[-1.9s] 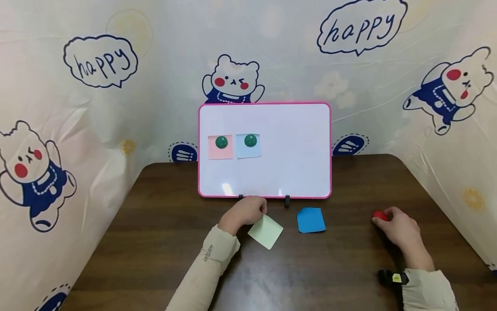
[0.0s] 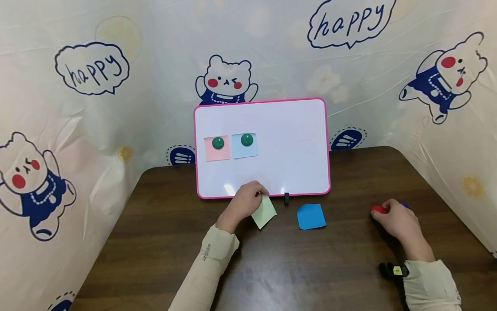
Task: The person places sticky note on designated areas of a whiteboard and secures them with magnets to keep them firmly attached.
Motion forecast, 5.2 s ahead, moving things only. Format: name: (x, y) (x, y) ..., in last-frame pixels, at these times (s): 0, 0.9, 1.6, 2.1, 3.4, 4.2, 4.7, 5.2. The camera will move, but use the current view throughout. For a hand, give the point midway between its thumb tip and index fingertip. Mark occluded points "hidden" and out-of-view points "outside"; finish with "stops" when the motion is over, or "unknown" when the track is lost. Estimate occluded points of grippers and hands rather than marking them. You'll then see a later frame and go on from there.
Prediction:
light green sticky note: (263, 212) (267, 200) (270, 187) (275, 168) (275, 146) stops
left hand: (257, 195) (254, 188) (254, 180) (259, 164) (260, 150) stops

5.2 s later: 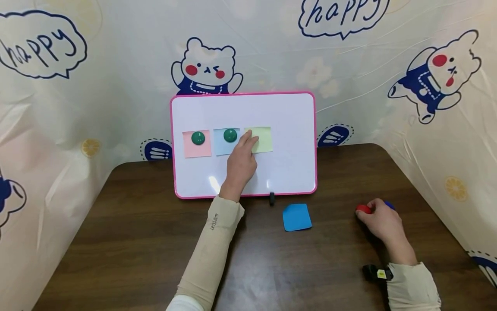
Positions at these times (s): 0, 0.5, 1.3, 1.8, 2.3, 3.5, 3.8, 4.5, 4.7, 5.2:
red round magnet: (363, 209) (363, 209) (363, 209) (359, 206) (341, 195) (280, 151) (269, 142) (262, 135) stops
right hand: (359, 212) (358, 212) (358, 212) (353, 207) (332, 196) (272, 153) (261, 144) (254, 136) stops

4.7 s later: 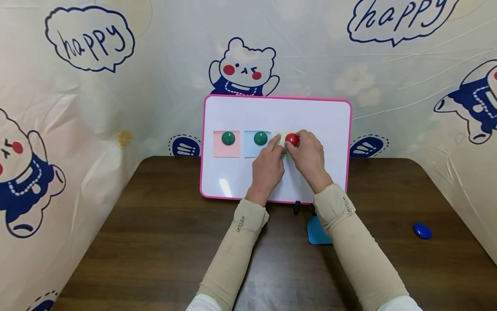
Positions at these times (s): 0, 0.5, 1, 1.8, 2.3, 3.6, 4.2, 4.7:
bright blue sticky note: (320, 231) (320, 231) (320, 231) (320, 231) (324, 229) (316, 218) (322, 202) (319, 189)
left hand: (277, 153) (277, 153) (277, 151) (315, 209) (312, 219) (313, 204) (309, 188) (308, 177)
right hand: (284, 141) (284, 141) (307, 150) (385, 194) (414, 215) (419, 227) stops

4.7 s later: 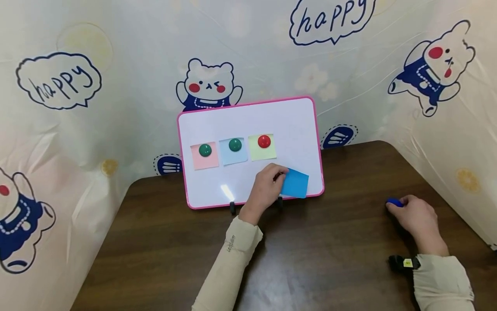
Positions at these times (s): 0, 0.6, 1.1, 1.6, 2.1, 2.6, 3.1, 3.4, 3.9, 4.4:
bright blue sticky note: (294, 183) (292, 172) (296, 163) (293, 151) (291, 145) stops
blue round magnet: (394, 203) (394, 203) (394, 203) (394, 203) (393, 201) (384, 193) (344, 162) (320, 150) (299, 138) (297, 137)
left hand: (281, 174) (278, 166) (280, 160) (277, 150) (276, 145) stops
right hand: (391, 205) (391, 204) (391, 204) (390, 203) (389, 203) (376, 194) (338, 164) (314, 152) (293, 139) (291, 138)

